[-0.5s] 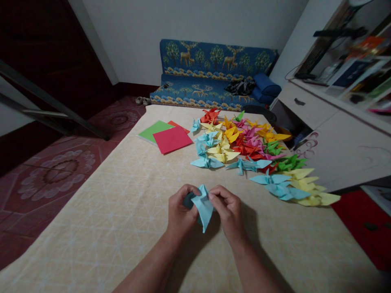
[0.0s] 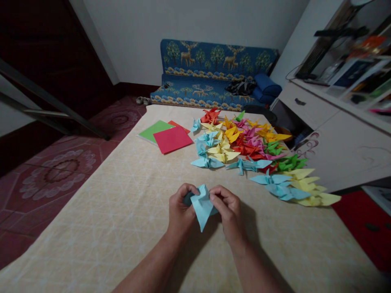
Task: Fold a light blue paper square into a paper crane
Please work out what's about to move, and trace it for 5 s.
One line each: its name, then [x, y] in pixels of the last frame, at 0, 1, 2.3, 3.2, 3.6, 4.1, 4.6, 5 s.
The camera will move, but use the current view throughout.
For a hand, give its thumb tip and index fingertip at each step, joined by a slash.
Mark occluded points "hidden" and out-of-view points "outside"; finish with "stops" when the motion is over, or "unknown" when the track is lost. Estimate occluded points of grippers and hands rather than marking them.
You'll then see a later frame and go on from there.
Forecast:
light blue origami paper: [203, 206] [201, 205] [205, 205] [204, 196] [202, 195] [202, 194] [205, 189] [203, 189]
left hand: [203, 201]/[197, 198] [201, 200]/[195, 199] [205, 191]/[207, 194] [199, 186]/[204, 185] [198, 195]/[200, 180] [198, 189]/[200, 178] [202, 191]/[202, 179] [200, 192]/[200, 177]
right hand: [211, 196]/[210, 198] [210, 202]/[203, 199] [216, 187]/[212, 193] [217, 187]/[217, 189] [215, 187]/[214, 189] [205, 193]/[204, 196] [212, 190]/[214, 193] [208, 193]/[208, 194]

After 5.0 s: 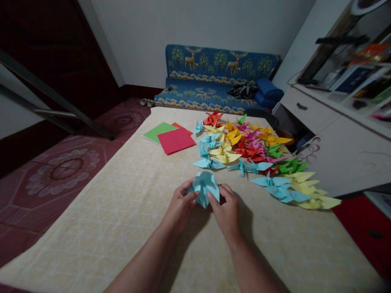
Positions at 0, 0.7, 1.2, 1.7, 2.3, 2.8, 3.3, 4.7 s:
light blue origami paper: [205, 189] [212, 180] [211, 187] [202, 191] [199, 192] [196, 191] stops
left hand: [202, 191]/[202, 177] [207, 191]/[204, 172] [209, 197]/[201, 172] [200, 185]/[202, 187] [204, 189]/[203, 187] [198, 183]/[201, 181] [201, 186]/[200, 183] [196, 183]/[194, 179]
right hand: [210, 193]/[210, 194] [210, 189]/[213, 185] [218, 189]/[217, 189] [207, 194]/[208, 193] [211, 192]/[209, 191] [206, 194]/[205, 191] [208, 195]/[204, 194] [205, 193]/[203, 193]

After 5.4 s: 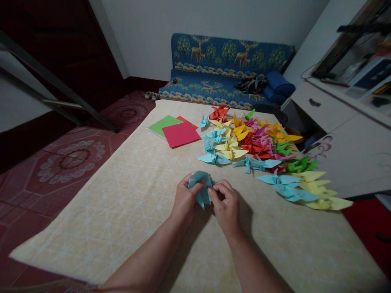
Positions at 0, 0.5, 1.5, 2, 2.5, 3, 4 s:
light blue origami paper: [202, 187] [206, 185] [206, 187] [206, 187] [210, 189] [209, 192] [202, 188]
left hand: [206, 180]/[205, 176] [201, 178]/[202, 177] [204, 178]/[205, 177] [205, 180]/[202, 179] [208, 184]/[205, 182] [210, 184]/[208, 185] unknown
right hand: [212, 188]/[211, 195] [216, 186]/[219, 183] [214, 186]/[218, 182] [215, 188]/[213, 188] [219, 191]/[215, 182] [219, 184]/[214, 189] [223, 182]/[216, 178]

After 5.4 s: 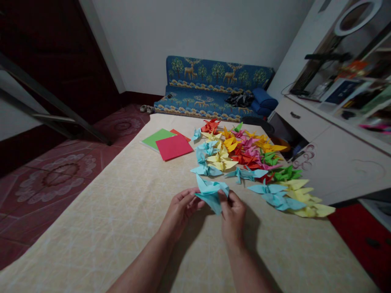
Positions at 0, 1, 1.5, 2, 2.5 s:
light blue origami paper: [211, 194] [205, 203] [206, 204] [204, 204] [205, 208]
left hand: [197, 191]/[201, 191] [196, 195]/[191, 192] [189, 190]/[193, 182] [195, 195]/[194, 196] [195, 192]/[192, 204]
right hand: [219, 192]/[217, 192] [223, 194]/[220, 192] [225, 192]/[231, 203] [222, 192]/[223, 198] [219, 192]/[221, 192]

